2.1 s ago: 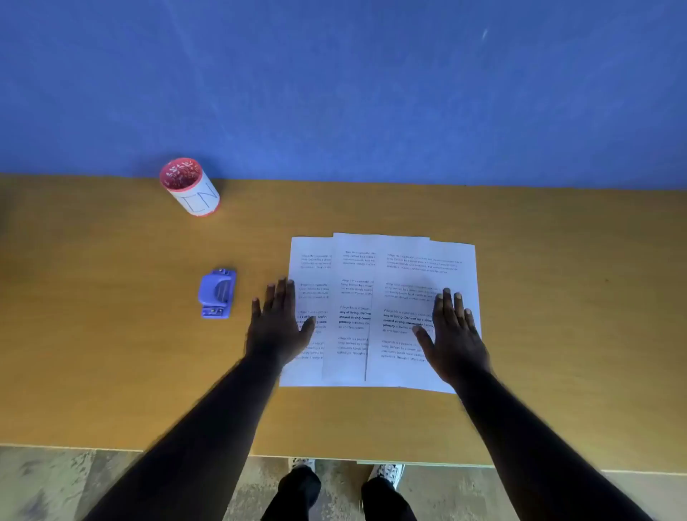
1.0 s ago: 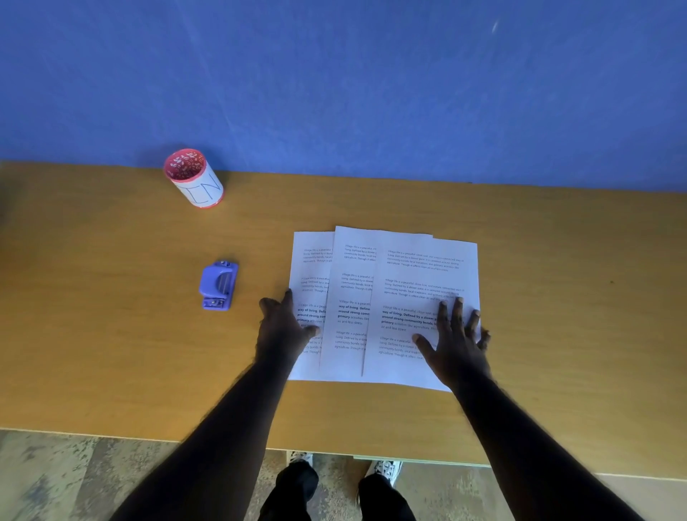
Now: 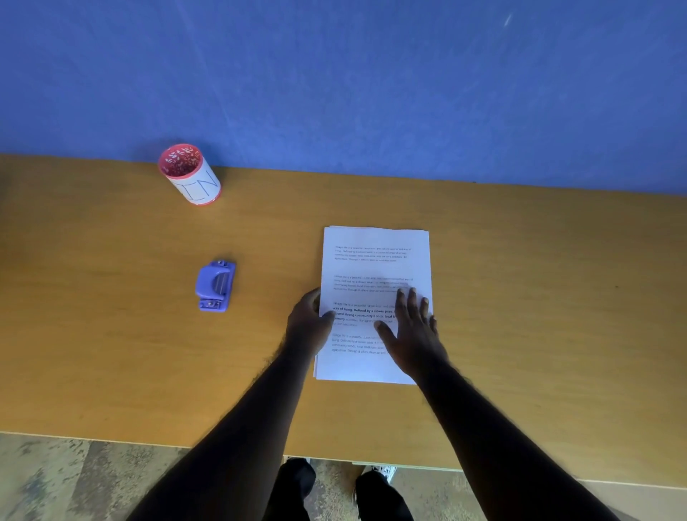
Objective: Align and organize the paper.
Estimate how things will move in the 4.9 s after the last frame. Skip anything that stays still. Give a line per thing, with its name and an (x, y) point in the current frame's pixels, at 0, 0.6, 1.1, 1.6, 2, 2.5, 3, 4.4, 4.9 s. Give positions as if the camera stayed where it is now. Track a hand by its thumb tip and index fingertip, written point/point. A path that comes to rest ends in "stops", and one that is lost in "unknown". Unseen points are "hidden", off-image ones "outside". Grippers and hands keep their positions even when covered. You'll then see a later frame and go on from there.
stack of printed paper sheets: (375, 303) (382, 308) (382, 242) (383, 265) (378, 261) (342, 230) (371, 270) (360, 258) (390, 262)
left hand: (330, 312)/(327, 289) (329, 317)/(336, 298) (331, 244)/(334, 228) (345, 269)/(345, 251) (342, 266)/(343, 247) (315, 250)/(319, 241) (262, 233)/(280, 239) (309, 274)/(309, 265) (300, 280)/(316, 270)
right hand: (378, 321)/(403, 288) (417, 309)/(411, 302) (422, 274)/(415, 258) (413, 286)/(416, 263) (410, 281)/(415, 260) (412, 287)/(410, 279) (434, 292)/(428, 281) (407, 286)/(399, 285) (429, 280)/(420, 266)

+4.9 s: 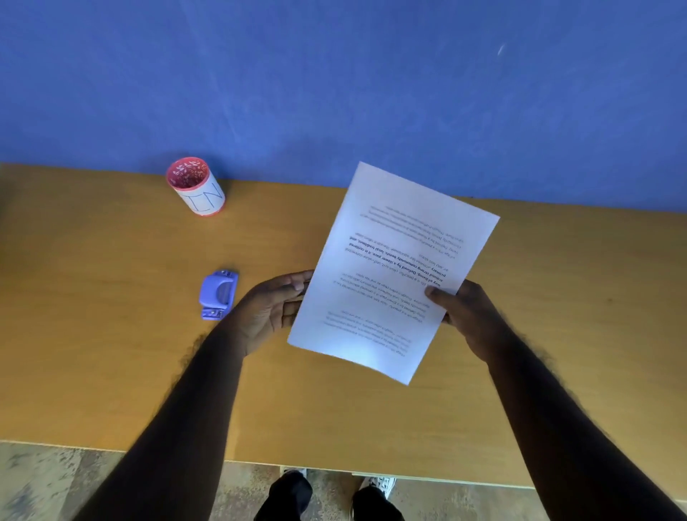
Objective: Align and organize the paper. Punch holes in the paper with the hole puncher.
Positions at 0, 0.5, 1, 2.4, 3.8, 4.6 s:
stack of printed paper sheets: (391, 273) (372, 257) (375, 269) (364, 275) (379, 274) (354, 299)
left hand: (304, 289)/(319, 280) (328, 263)/(331, 244) (333, 271)/(336, 260) (295, 275)/(297, 261) (301, 317)/(305, 307) (214, 288)/(214, 294)
right hand: (428, 290)/(420, 277) (418, 276)/(412, 259) (413, 288)/(415, 272) (425, 296)/(427, 281) (406, 294)/(405, 286) (380, 310)/(381, 304)

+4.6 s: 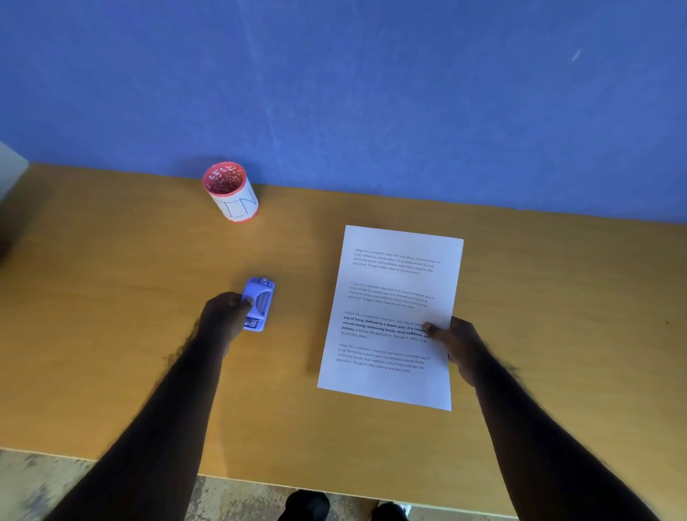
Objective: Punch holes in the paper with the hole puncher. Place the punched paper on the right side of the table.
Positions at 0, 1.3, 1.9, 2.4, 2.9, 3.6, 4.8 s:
stack of printed paper sheets: (394, 314) (394, 315) (392, 317) (393, 317) (392, 318) (394, 318) (421, 283)
purple hole puncher: (258, 303) (334, 303) (335, 304) (335, 304) (335, 305) (255, 295) (251, 298)
left hand: (250, 299)/(249, 305) (330, 301)/(329, 309) (335, 310)/(331, 309) (334, 312)/(329, 310) (338, 309)/(323, 297) (247, 293)/(241, 296) (359, 283)/(355, 268)
right hand: (423, 328)/(422, 320) (421, 330)/(421, 322) (420, 329)/(420, 322) (421, 328)/(421, 321) (420, 328)/(420, 322) (420, 331)/(419, 323) (458, 304)/(453, 292)

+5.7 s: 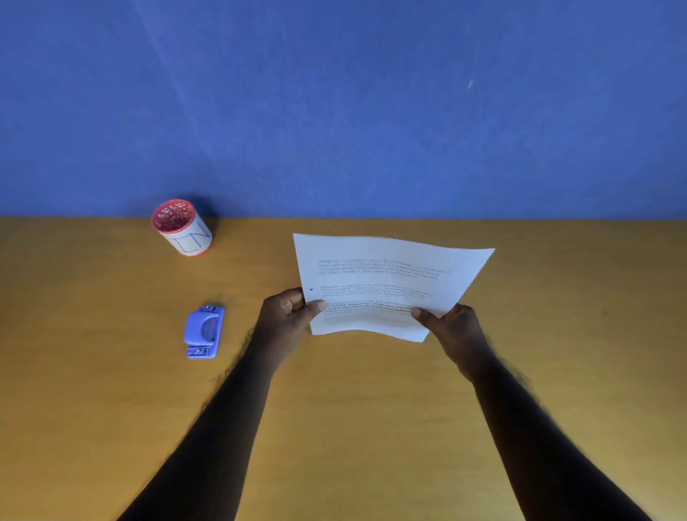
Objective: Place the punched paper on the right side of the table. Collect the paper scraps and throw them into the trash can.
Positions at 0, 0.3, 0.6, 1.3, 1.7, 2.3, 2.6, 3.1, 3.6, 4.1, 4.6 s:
stack of printed paper sheets: (381, 291) (406, 266) (461, 249) (491, 288) stops
small white paper scraps: (285, 337) (285, 337) (285, 337) (285, 337) (285, 337) (285, 337) (285, 337) (285, 337) (286, 350) stops
left hand: (321, 302)/(326, 290) (345, 278)/(349, 271) (403, 262)/(407, 263) (448, 283)/(442, 272) (448, 285)/(437, 263) (417, 279)/(409, 264) (332, 305)/(323, 286) (271, 342)/(274, 326) (275, 349)/(278, 332) (284, 352)/(279, 340) (278, 360)/(278, 345)
right hand: (413, 312)/(416, 299) (450, 290)/(448, 278) (507, 276)/(506, 264) (533, 295)/(537, 283) (531, 299)/(548, 275) (511, 301)/(508, 284) (437, 310)/(432, 292) (312, 334)/(306, 315) (293, 335)/(287, 324) (290, 334)/(280, 323) (301, 338)/(292, 321)

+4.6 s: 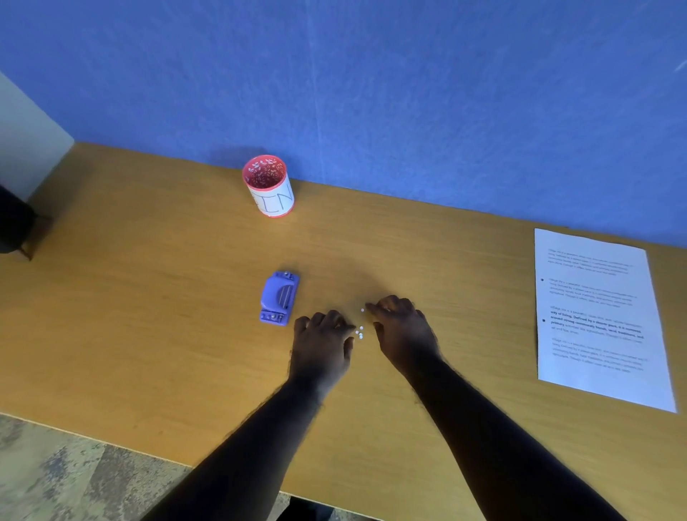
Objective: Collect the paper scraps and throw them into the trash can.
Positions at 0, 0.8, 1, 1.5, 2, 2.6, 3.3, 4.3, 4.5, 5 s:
left hand: (351, 342)/(352, 327) (341, 328)/(341, 322) (337, 333)/(339, 330) (337, 336)/(339, 325) (331, 338)/(336, 324) (315, 290)/(313, 290) (250, 161)/(247, 165) (242, 215)/(242, 200) (240, 267)/(235, 244) (244, 299)/(232, 274)
right hand: (377, 325)/(369, 305) (363, 335)/(367, 327) (367, 332)/(370, 323) (365, 325)/(369, 326) (360, 328)/(366, 327) (353, 284)/(350, 290) (272, 163)/(280, 175) (321, 208)/(317, 205) (363, 297)/(358, 292) (364, 350)/(360, 335)

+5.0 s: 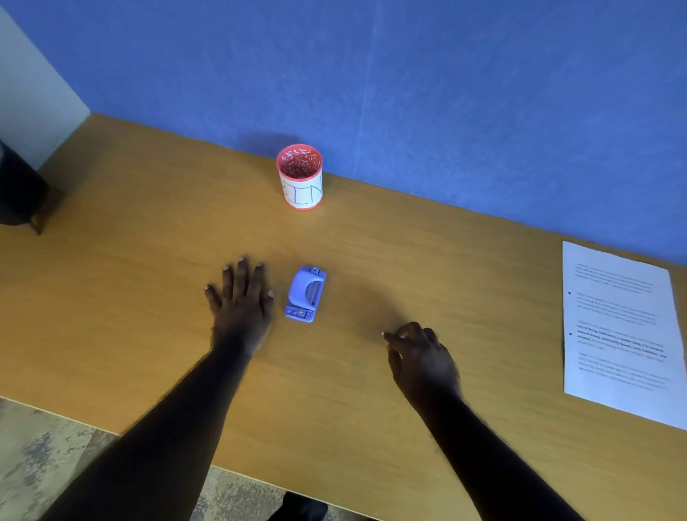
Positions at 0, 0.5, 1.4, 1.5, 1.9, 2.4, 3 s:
right hand: (392, 353)/(387, 337) (381, 333)/(382, 323) (382, 326)/(386, 321) (381, 326)/(385, 323) (380, 327)/(384, 328) (385, 257)/(382, 262) (307, 154)/(310, 161)

